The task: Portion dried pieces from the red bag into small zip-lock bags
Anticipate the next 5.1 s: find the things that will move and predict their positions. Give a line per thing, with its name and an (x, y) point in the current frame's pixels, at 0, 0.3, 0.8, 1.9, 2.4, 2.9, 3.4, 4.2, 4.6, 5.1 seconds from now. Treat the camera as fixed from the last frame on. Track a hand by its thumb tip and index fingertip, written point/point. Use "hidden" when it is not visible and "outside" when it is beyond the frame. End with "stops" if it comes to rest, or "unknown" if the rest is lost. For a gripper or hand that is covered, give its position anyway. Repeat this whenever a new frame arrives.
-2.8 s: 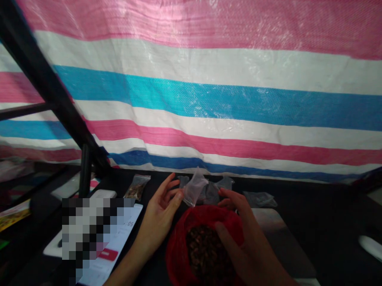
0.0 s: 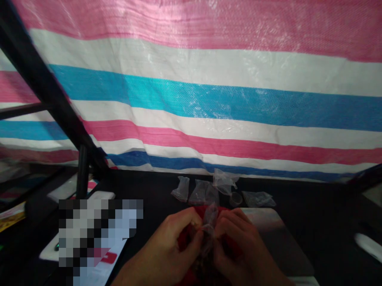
small clear zip-lock bag: (209, 223) (208, 228) (211, 231) (184, 186) stops
red plastic bag of dried pieces: (207, 251) (207, 251) (207, 251) (207, 251) (215, 257) (219, 266) (203, 274) (197, 281) (192, 270) (192, 264)
left hand: (200, 230)/(198, 240) (194, 231)/(193, 244) (212, 260)/(211, 225) (176, 186)/(175, 180) (187, 243)/(184, 214) (173, 217)/(167, 196) (149, 248)/(166, 226) (125, 267)/(171, 227) outside (140, 285)/(170, 231)
right hand: (219, 236)/(217, 247) (226, 216)/(221, 226) (220, 226)/(213, 210) (233, 213)/(223, 206) (232, 231)/(221, 221) (258, 235)/(249, 238) (245, 236)/(217, 232) (240, 246)/(220, 245) (219, 269)/(202, 269) (227, 264)/(205, 240)

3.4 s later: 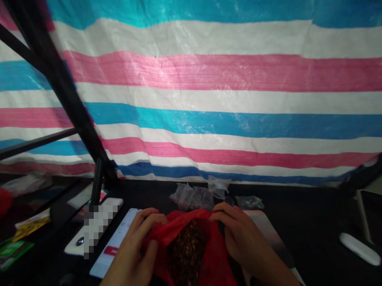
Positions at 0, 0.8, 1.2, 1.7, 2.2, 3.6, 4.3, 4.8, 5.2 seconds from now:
small clear zip-lock bag: (219, 186) (219, 186) (219, 186) (219, 186) (219, 186) (205, 187) (163, 212) (173, 227) (175, 225)
left hand: (153, 238)/(166, 221) (134, 250)/(169, 222) (176, 268)/(181, 270) (145, 268)/(170, 230) outside/(174, 238) (184, 221)/(188, 206) (167, 207)/(172, 201) (169, 231)/(180, 221) (178, 229)/(184, 226)
right hand: (230, 229)/(207, 226) (224, 237)/(208, 236) (208, 257)/(194, 257) (216, 254)/(198, 236) (185, 214)/(187, 206) (209, 190)/(207, 185) (227, 199)/(224, 194) (212, 254)/(188, 231) (201, 252)/(178, 224)

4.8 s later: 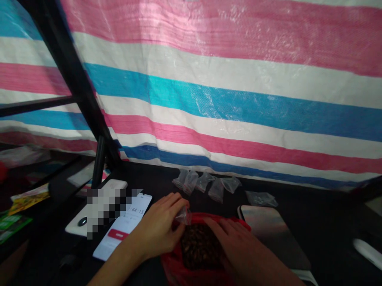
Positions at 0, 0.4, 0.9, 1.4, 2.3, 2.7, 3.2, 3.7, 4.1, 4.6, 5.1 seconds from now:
small clear zip-lock bag: (182, 216) (184, 214) (179, 205) (186, 213) (186, 223) (189, 220) (180, 206) (179, 209) (179, 208) (176, 205) (189, 220)
small clear plastic scoop cup: hidden hidden hidden (203, 213) (197, 220) (196, 218) (206, 231) (203, 226) (201, 222) (198, 217) (196, 214)
left hand: (179, 221)/(190, 212) (188, 220)/(195, 217) (189, 206)/(190, 202) (182, 215)/(194, 202) (196, 233)/(205, 214) (195, 229)/(200, 214) (186, 207)/(185, 211) (188, 211)/(184, 215) (193, 213)/(186, 214) (188, 203)/(186, 201) (192, 223)/(200, 205)
right hand: (227, 250)/(199, 223) (213, 245)/(187, 213) (194, 237)/(183, 208) (209, 218)/(208, 193) (207, 228)/(195, 213) (206, 227)/(195, 222) (223, 239)/(197, 225) (232, 225)/(211, 210) (212, 232)/(197, 215) (213, 224)/(199, 213) (210, 229)/(193, 222)

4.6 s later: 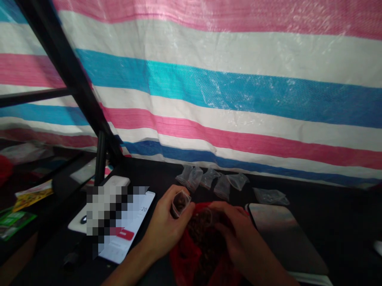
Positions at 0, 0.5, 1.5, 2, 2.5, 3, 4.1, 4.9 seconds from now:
small clear zip-lock bag: (180, 204) (195, 219) (179, 209) (183, 212) (183, 206) (187, 212) (183, 218) (188, 218)
small clear plastic scoop cup: (205, 217) (203, 216) (206, 223) (203, 223) (203, 220) (209, 216) (220, 217) (212, 218)
left hand: (193, 202)/(191, 200) (198, 222)/(207, 204) (188, 204)/(192, 199) (198, 220)/(202, 209) (199, 206)/(199, 201) (194, 211)/(199, 194) (183, 229)/(189, 219) (191, 226)/(198, 210)
right hand: (221, 224)/(206, 212) (218, 231)/(200, 224) (217, 227)/(200, 217) (215, 229)/(199, 222) (214, 228)/(203, 215) (215, 221)/(207, 209) (231, 223)/(213, 213) (234, 231)/(221, 223)

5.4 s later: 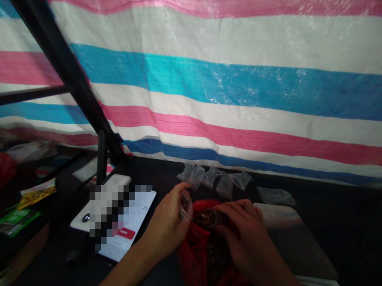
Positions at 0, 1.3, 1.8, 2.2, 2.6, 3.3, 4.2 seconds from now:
small clear zip-lock bag: (186, 207) (189, 209) (199, 210) (203, 216) (260, 208) (297, 237) (297, 237)
small clear plastic scoop cup: (209, 218) hidden hidden hidden (231, 229) stops
left hand: (189, 205)/(191, 187) (193, 211)/(191, 195) (199, 218)/(199, 200) (213, 231)/(208, 212) (214, 243)/(213, 206) (202, 208)/(195, 196) (185, 199)/(187, 198)
right hand: (222, 223)/(212, 211) (232, 233)/(216, 212) (214, 224)/(206, 231) (217, 223)/(216, 209) (273, 205)/(277, 179) (314, 200)/(309, 181) (303, 212)/(299, 195)

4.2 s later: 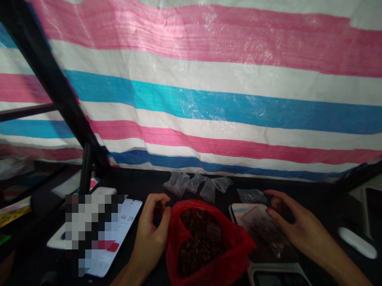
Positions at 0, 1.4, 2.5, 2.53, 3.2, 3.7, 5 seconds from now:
small clear zip-lock bag: (264, 229) (257, 220) (190, 223) (189, 223) (193, 229) (199, 219) (147, 179)
small clear zip-lock bag: (181, 184) (181, 184) (181, 184) (181, 184) (181, 184) (181, 184) (169, 188)
left hand: (168, 205)/(170, 204) (167, 206)/(169, 207) (184, 212)/(195, 214) (184, 212)/(196, 214) (189, 218)/(192, 220) (178, 218)/(184, 207) (157, 209)/(159, 203)
right hand: (268, 207)/(266, 194) (255, 227)/(255, 205) (199, 212)/(198, 210) (199, 212)/(197, 212) (199, 218)/(198, 224) (204, 206)/(205, 215) (175, 190)/(161, 188)

